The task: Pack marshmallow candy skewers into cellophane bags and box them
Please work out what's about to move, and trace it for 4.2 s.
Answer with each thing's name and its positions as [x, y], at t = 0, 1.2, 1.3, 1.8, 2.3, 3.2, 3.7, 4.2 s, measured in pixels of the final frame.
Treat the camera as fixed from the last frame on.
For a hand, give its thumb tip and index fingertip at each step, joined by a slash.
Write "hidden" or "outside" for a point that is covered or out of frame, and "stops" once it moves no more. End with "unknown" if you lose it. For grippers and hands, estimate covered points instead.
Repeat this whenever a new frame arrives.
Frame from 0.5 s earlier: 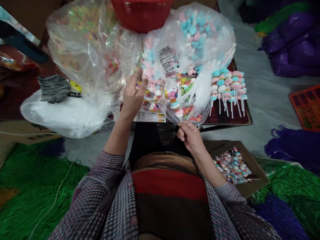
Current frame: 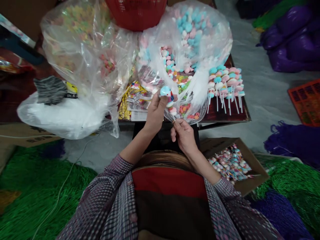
marshmallow candy skewer: [170, 103] [162, 107] [163, 108] [161, 108] [157, 100] [165, 97] [162, 97] [160, 97]
printed cellophane bag: [151, 80] [148, 91] [147, 91] [149, 94] [153, 92] [162, 91] [161, 94] [159, 94]
left hand: [165, 93]/[168, 93] [158, 86]/[158, 76] [158, 86]/[160, 79] [162, 92]/[167, 95] [168, 102]/[171, 98] [172, 107]/[173, 111] [166, 110]/[169, 110] [173, 105]/[174, 105]
right hand: [175, 121]/[174, 124] [178, 123]/[176, 123] [179, 123]/[177, 123] [175, 126]/[172, 130] [172, 126]/[169, 129] [175, 120]/[174, 125] [175, 121]/[174, 126] [171, 125]/[171, 130]

